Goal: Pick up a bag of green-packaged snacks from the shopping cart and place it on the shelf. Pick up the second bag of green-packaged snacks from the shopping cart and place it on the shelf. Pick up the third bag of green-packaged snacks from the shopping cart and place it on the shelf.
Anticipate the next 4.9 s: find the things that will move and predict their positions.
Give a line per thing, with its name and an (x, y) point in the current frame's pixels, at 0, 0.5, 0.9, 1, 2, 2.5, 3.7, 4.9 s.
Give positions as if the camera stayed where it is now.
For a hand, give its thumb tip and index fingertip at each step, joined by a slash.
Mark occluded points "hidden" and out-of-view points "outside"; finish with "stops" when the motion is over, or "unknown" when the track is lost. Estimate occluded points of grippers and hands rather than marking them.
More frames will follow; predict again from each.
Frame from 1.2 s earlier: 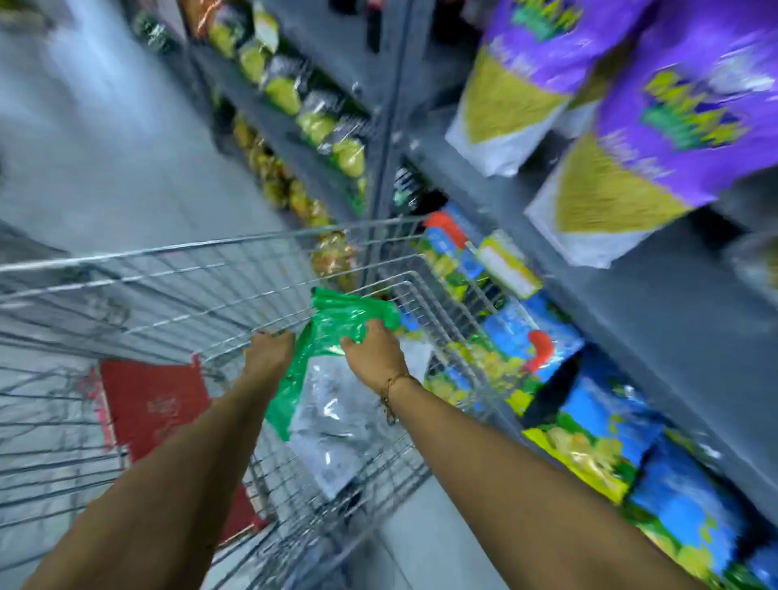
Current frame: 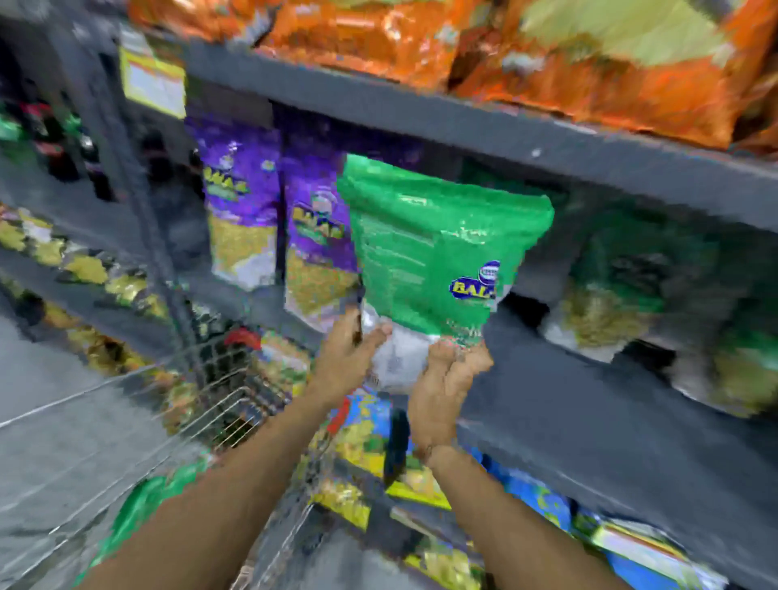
green Balaji Ratlami Sev bag: (428, 270) (466, 292) (471, 280) (470, 282) (476, 285) stops
green Balaji Ratlami Sev bag: (148, 509) (148, 509) (148, 509) (148, 509) (187, 493) (243, 338) (683, 358) hidden
green Balaji Ratlami Sev bag: hidden hidden hidden hidden (116, 579) (116, 579) hidden (128, 563)
left hand: (383, 330)/(373, 337) (400, 289)/(414, 327) (456, 310)/(435, 293) (458, 315)/(442, 301) (209, 505)/(213, 505) (270, 385)/(247, 376) (618, 358)/(597, 346) (142, 549)/(150, 588)
right hand: (445, 334)/(464, 325) (492, 328)/(503, 340) (506, 327)/(484, 316) (507, 325)/(487, 317) (213, 459)/(223, 454) (327, 385)/(337, 365) (680, 388)/(666, 372) (175, 532)/(189, 526)

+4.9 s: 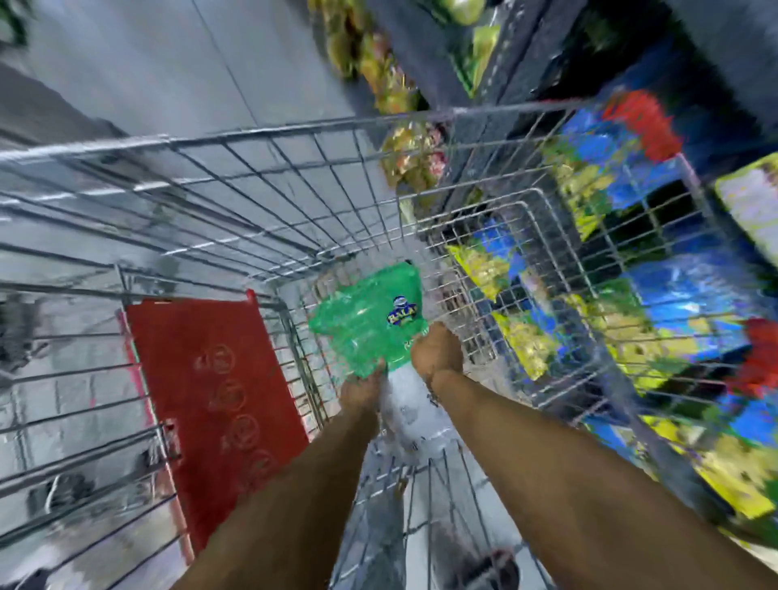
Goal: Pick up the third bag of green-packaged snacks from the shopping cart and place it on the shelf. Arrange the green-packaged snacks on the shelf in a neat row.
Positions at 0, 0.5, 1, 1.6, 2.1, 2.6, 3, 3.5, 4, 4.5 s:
left hand: (401, 342)/(389, 366) outside unknown
right hand: (427, 336)/(435, 332) outside unknown

